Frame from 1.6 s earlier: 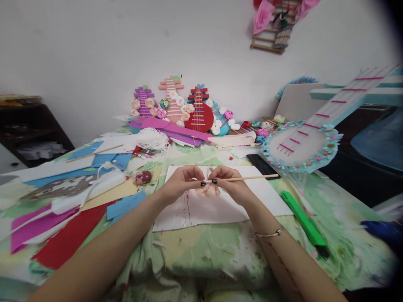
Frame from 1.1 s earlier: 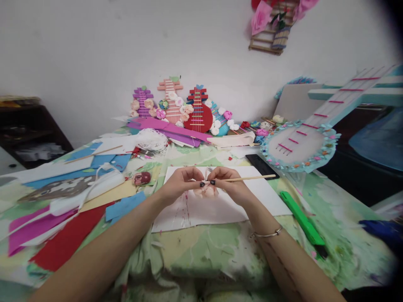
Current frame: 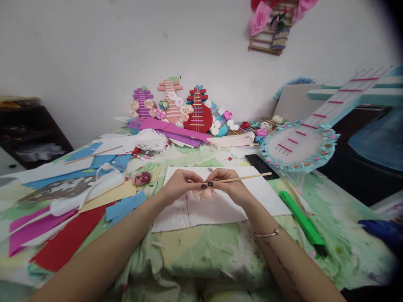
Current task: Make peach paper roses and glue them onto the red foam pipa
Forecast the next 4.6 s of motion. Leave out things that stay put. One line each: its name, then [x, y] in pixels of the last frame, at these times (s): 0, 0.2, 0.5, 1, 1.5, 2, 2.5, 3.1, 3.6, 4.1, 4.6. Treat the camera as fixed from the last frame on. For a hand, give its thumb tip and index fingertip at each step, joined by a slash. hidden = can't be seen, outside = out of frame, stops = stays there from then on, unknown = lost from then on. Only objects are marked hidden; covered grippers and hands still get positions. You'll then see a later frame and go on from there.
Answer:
thin wooden stick: [232, 180] [232, 180] [232, 180] [231, 179] [224, 170] [225, 168] [227, 176] [221, 179] stops
peach crepe paper petal strip: [204, 191] [204, 191] [204, 191] [204, 190] [200, 179] [200, 178] [210, 189] [214, 196] [211, 195] [209, 193] [211, 192]
left hand: [208, 186]/[205, 186] [209, 187]/[206, 186] [208, 187]/[205, 186] [209, 186]/[203, 185] [205, 181]/[200, 180] [203, 180]/[199, 180] [209, 193]/[203, 193] [211, 202]/[205, 199] [212, 193]/[205, 183] [209, 191]/[204, 180] [212, 194]/[203, 191]
right hand: [209, 184]/[210, 183] [209, 185]/[210, 184] [209, 185]/[210, 183] [211, 183]/[210, 180] [219, 173]/[220, 168] [228, 164]/[232, 164] [217, 181]/[216, 176] [212, 189]/[213, 184] [209, 183]/[212, 182] [210, 181]/[212, 181] [209, 180]/[212, 183]

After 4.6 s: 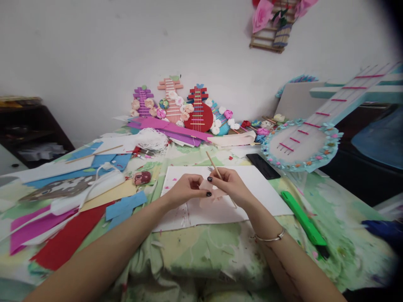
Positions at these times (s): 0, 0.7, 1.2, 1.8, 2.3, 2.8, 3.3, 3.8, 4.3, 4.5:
thin wooden stick: [221, 178] [215, 178] [218, 176] [217, 177] [238, 159] [226, 165] [214, 178] stops
peach crepe paper petal strip: [212, 191] [206, 189] [208, 187] [206, 188] [203, 188] [202, 188] [200, 192] stops
left hand: [213, 194]/[203, 191] [210, 185]/[197, 186] [210, 182]/[200, 183] [209, 187]/[205, 176] [207, 181]/[203, 184] [207, 181]/[205, 182] [205, 182]/[206, 182] [206, 183]/[209, 179] [207, 179]/[208, 182] [207, 179]/[205, 185]
right hand: [209, 179]/[212, 183] [209, 186]/[210, 183] [210, 183]/[214, 181] [210, 179]/[211, 182] [235, 168]/[230, 150] [236, 161]/[232, 158] [217, 179]/[211, 179] [215, 179]/[204, 173] stops

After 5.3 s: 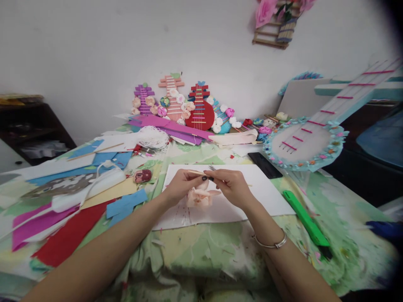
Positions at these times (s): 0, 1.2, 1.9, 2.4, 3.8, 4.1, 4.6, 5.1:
peach crepe paper petal strip: [200, 194] [199, 192] [198, 190] [201, 188] [205, 188] stops
right hand: [216, 178]/[204, 173] [216, 178]/[202, 176] [215, 177]/[208, 177] [214, 177]/[214, 181] [207, 179]/[214, 182] [208, 179]/[213, 181] [208, 180]/[213, 182] [212, 178]/[215, 181]

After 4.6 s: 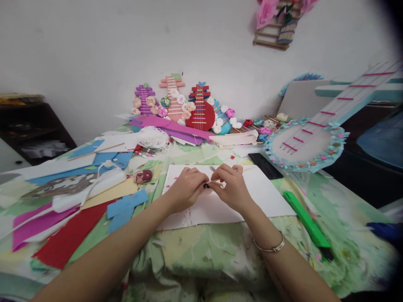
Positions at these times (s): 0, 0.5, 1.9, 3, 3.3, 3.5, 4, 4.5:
thin wooden stick: [222, 178] [223, 177] [222, 178] [214, 158] [214, 157] [214, 157] [215, 156] [219, 156]
left hand: [203, 184]/[207, 187] [205, 182]/[206, 185] [206, 184]/[204, 186] [202, 178]/[202, 180] [203, 178]/[202, 180] [203, 179]/[202, 181] [203, 178]/[203, 179] [206, 181]/[206, 181]
right hand: [209, 180]/[214, 183] [213, 179]/[216, 182] [211, 180]/[214, 182] [206, 180]/[207, 182] [207, 180]/[211, 184] [209, 179]/[212, 183] [215, 171]/[214, 170] [212, 177]/[217, 179]

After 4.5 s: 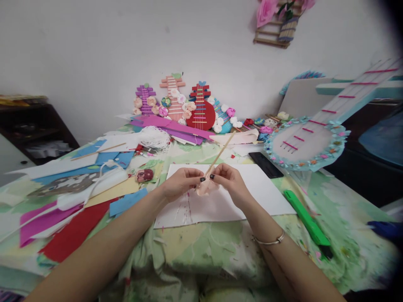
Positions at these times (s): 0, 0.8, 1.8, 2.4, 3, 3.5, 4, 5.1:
thin wooden stick: [219, 155] [224, 159] [212, 153] [214, 154] [218, 158] [219, 157] [224, 163] [223, 166]
left hand: [206, 180]/[206, 180] [208, 180]/[206, 180] [207, 179]/[204, 179] [207, 181]/[203, 179] [206, 183]/[200, 176] [205, 185]/[197, 178] [206, 188]/[198, 180] [206, 190]/[198, 183]
right hand: [212, 176]/[217, 178] [214, 183]/[209, 179] [214, 183]/[212, 178] [214, 183]/[211, 179] [213, 182]/[211, 179] [213, 180]/[211, 177] [215, 170]/[213, 170] [215, 172]/[216, 165]

